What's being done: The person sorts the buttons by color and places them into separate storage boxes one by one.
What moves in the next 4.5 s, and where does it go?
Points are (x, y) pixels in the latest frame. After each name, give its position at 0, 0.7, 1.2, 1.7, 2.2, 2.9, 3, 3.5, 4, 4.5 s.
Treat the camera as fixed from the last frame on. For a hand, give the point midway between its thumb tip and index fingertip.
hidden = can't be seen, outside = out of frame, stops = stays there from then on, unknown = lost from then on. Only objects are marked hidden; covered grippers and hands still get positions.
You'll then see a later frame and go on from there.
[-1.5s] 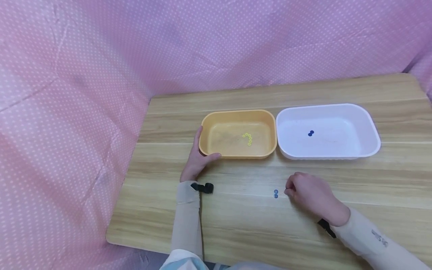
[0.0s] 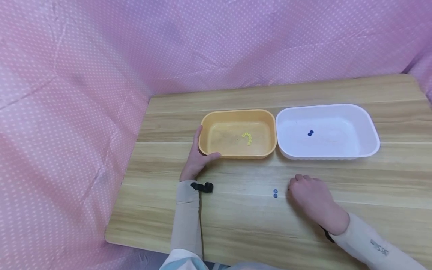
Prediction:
dark blue button: hidden hidden hidden hidden hidden hidden hidden (289, 182) (293, 165) (306, 143)
right hand: (298, 192) (294, 193) (296, 192) (297, 193) (296, 192) (295, 193) (295, 193) (291, 184) (298, 171) (311, 149)

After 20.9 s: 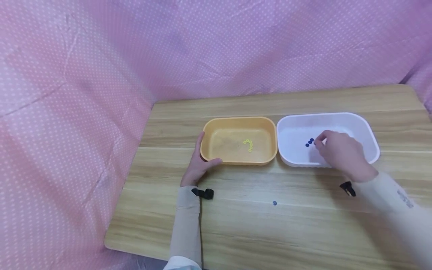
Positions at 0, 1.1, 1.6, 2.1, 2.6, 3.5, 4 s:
dark blue button: (275, 203) hidden (274, 204) (283, 172) (298, 157) (323, 151) (323, 150)
right hand: (315, 147) (275, 208) (276, 206) (285, 176) (305, 162) (328, 153) unknown

